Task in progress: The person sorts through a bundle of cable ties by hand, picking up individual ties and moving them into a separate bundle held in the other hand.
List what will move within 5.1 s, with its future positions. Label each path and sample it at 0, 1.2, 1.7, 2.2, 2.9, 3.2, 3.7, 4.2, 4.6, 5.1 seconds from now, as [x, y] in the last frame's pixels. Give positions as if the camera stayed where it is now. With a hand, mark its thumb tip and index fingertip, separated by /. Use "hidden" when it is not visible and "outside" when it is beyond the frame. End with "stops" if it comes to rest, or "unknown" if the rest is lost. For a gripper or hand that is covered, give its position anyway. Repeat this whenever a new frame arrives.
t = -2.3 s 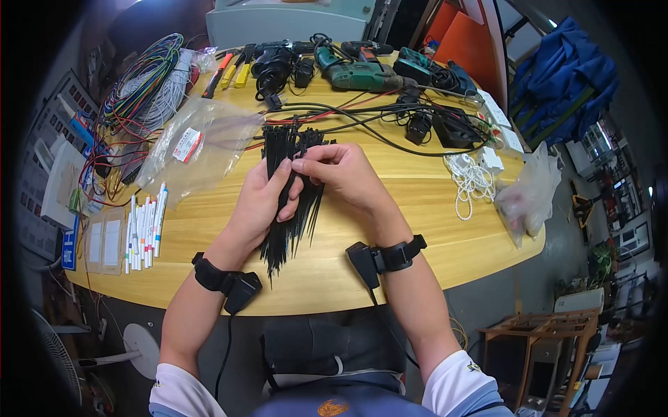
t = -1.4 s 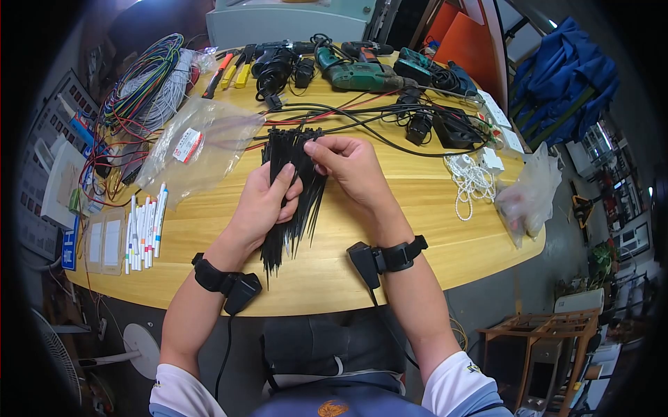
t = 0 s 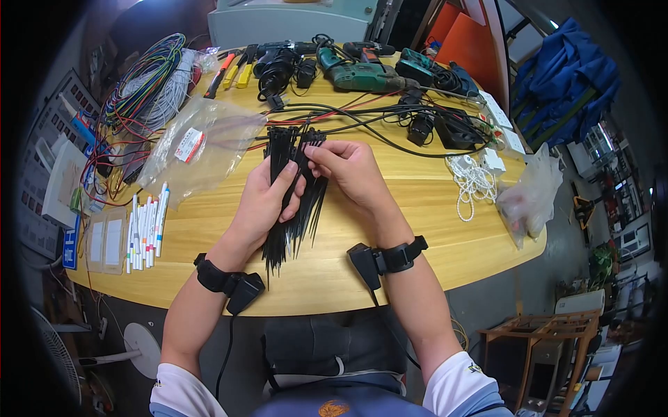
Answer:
bundle of black cable ties: [278, 196] [280, 195] [280, 195] [280, 195] [281, 195] [283, 197] [286, 197] [286, 199] [288, 207] [297, 208]
left hand: [295, 160]/[303, 169] [300, 162]/[305, 170] [300, 163]/[306, 170] [299, 161]/[305, 169] [296, 161]/[309, 168] [296, 160]/[308, 172] [299, 162]/[310, 180] [299, 162]/[308, 180] [307, 176]/[310, 202] [310, 172]/[329, 195]
right hand: [309, 149]/[308, 161] [314, 143]/[312, 153] [314, 143]/[311, 151] [314, 143]/[308, 147] [314, 141]/[314, 152] [305, 152]/[306, 162] [309, 144]/[311, 125] [310, 146]/[307, 130] [311, 163]/[294, 144] [308, 166]/[302, 159]

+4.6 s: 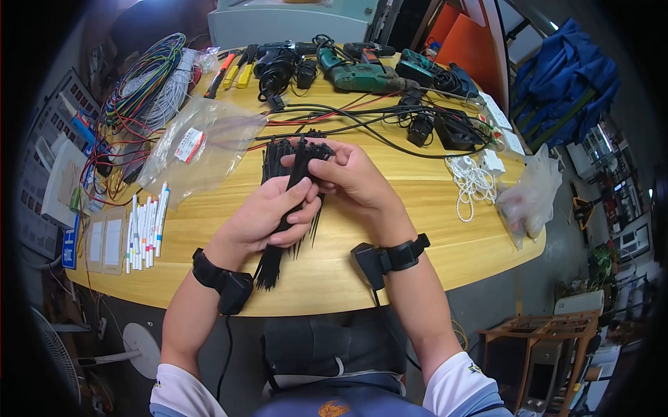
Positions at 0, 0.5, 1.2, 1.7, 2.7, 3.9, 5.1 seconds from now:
bundle of black cable ties: [288, 208] [298, 209] [295, 213] [294, 218] [297, 227] [277, 196] [291, 199]
left hand: [308, 178]/[311, 203] [310, 173]/[329, 196] [315, 186]/[322, 206] [317, 193]/[326, 209] [319, 191]/[322, 215] [275, 152]/[283, 172] [291, 159]/[295, 180]
right hand: [312, 165]/[295, 145] [308, 168]/[303, 160] [302, 171]/[301, 170] [300, 178]/[300, 175] [298, 158]/[305, 178] [306, 175]/[317, 187] [307, 152]/[304, 160]

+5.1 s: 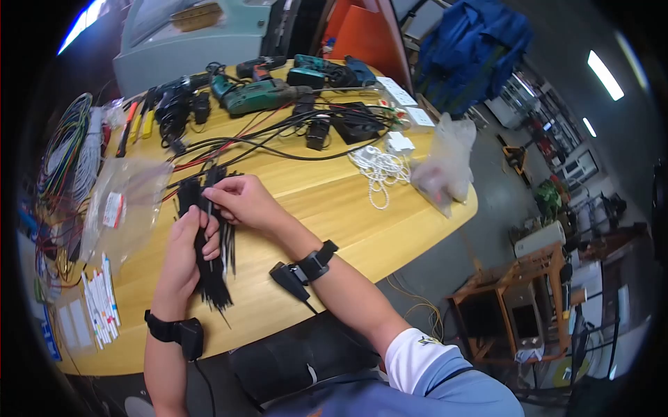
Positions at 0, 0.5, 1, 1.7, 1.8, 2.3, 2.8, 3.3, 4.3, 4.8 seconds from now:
single black cable tie: [209, 214] [212, 203] [222, 204] [217, 208] [218, 210] [212, 215] [221, 199] [218, 209] [201, 217] [202, 216]
left hand: [193, 205]/[202, 223] [194, 201]/[209, 219] [185, 201]/[210, 202] [181, 200]/[210, 206] [183, 200]/[211, 209] [191, 204]/[205, 220] [200, 208]/[211, 227] [195, 206]/[207, 222] stops
right hand: [207, 192]/[207, 200] [218, 180]/[218, 192] [218, 182]/[221, 194] [213, 189]/[215, 197] [211, 189]/[213, 197] [208, 201]/[212, 209] [220, 179]/[223, 188] [215, 190]/[216, 190] [208, 195]/[211, 200] [207, 195]/[210, 200]

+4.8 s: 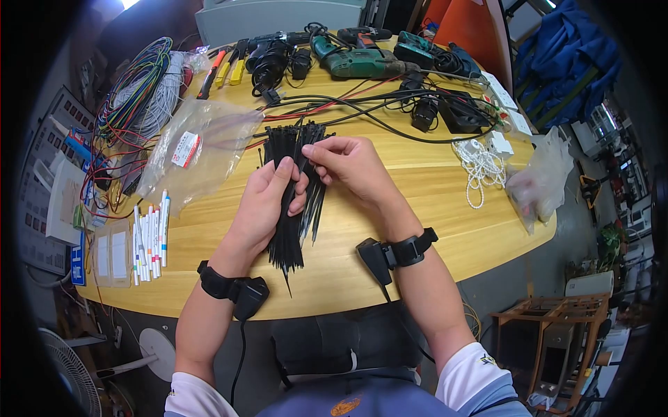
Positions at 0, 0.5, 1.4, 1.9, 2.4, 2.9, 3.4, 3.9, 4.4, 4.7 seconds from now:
bundle of black cable ties: [284, 198] [283, 198] [286, 199] [290, 201] [285, 201] [282, 202] [285, 202] [281, 199] [266, 195] [265, 190]
single black cable tie: [295, 172] [295, 174] [301, 173] [311, 169] [300, 188] [296, 189] hidden hidden hidden hidden
left hand: [287, 157]/[296, 178] [288, 155]/[297, 177] [291, 158]/[300, 179] [298, 163]/[304, 186] [292, 155]/[304, 177] [291, 157]/[304, 175] [297, 160]/[311, 177] [282, 152]/[290, 173] [258, 146]/[270, 164] [254, 141]/[266, 160]
right hand: [307, 150]/[307, 157] [303, 158]/[307, 165] [310, 147]/[312, 157] [320, 138]/[317, 150] [302, 157]/[303, 168] [298, 159]/[300, 167] [301, 155]/[302, 163] [314, 143]/[316, 157] [297, 158]/[316, 165] [299, 152]/[317, 165]

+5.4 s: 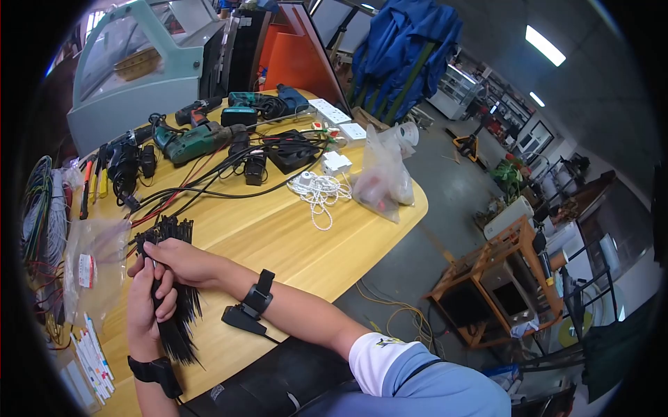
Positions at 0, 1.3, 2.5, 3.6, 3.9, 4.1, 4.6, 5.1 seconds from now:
bundle of black cable ties: [161, 297] [205, 228] [184, 249] [183, 245] [182, 246] [182, 245] stops
single black cable tie: hidden hidden [163, 254] [169, 248] [168, 248] [170, 246] [174, 248] [176, 246]
left hand: [144, 256]/[157, 275] [161, 300]/[148, 309] [159, 240]/[164, 244] [166, 255]/[169, 260] [162, 252]/[166, 257] [166, 253]/[169, 258] [174, 257]/[178, 262] [177, 258]/[180, 263]
right hand: [148, 238]/[137, 266] [215, 182]/[202, 194] [160, 219]/[164, 228] [160, 214]/[174, 226] [161, 211]/[175, 228] [161, 210]/[173, 227] [174, 198]/[177, 225] [176, 194]/[178, 223]

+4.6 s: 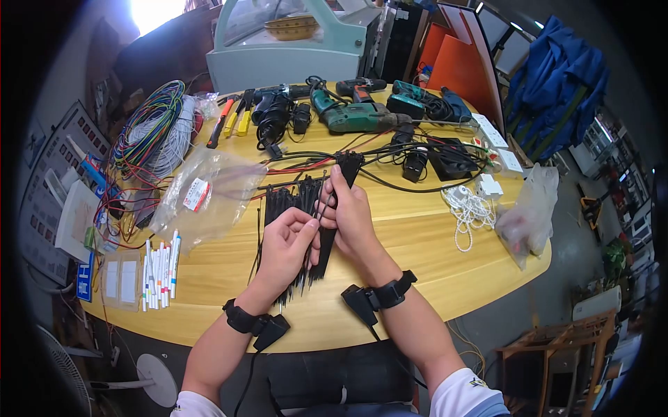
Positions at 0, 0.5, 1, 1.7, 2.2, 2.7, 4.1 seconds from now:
left hand: [315, 222]/[316, 229] [318, 225]/[319, 231] [318, 227]/[319, 232] [310, 219]/[311, 226] [313, 219]/[314, 224] [315, 220]/[316, 221] [301, 239]/[289, 230]
right hand: [338, 165]/[331, 193] [341, 163]/[333, 192] [342, 163]/[340, 195] [329, 168]/[337, 195] [324, 172]/[327, 194] [323, 173]/[325, 195] [353, 162]/[350, 182]

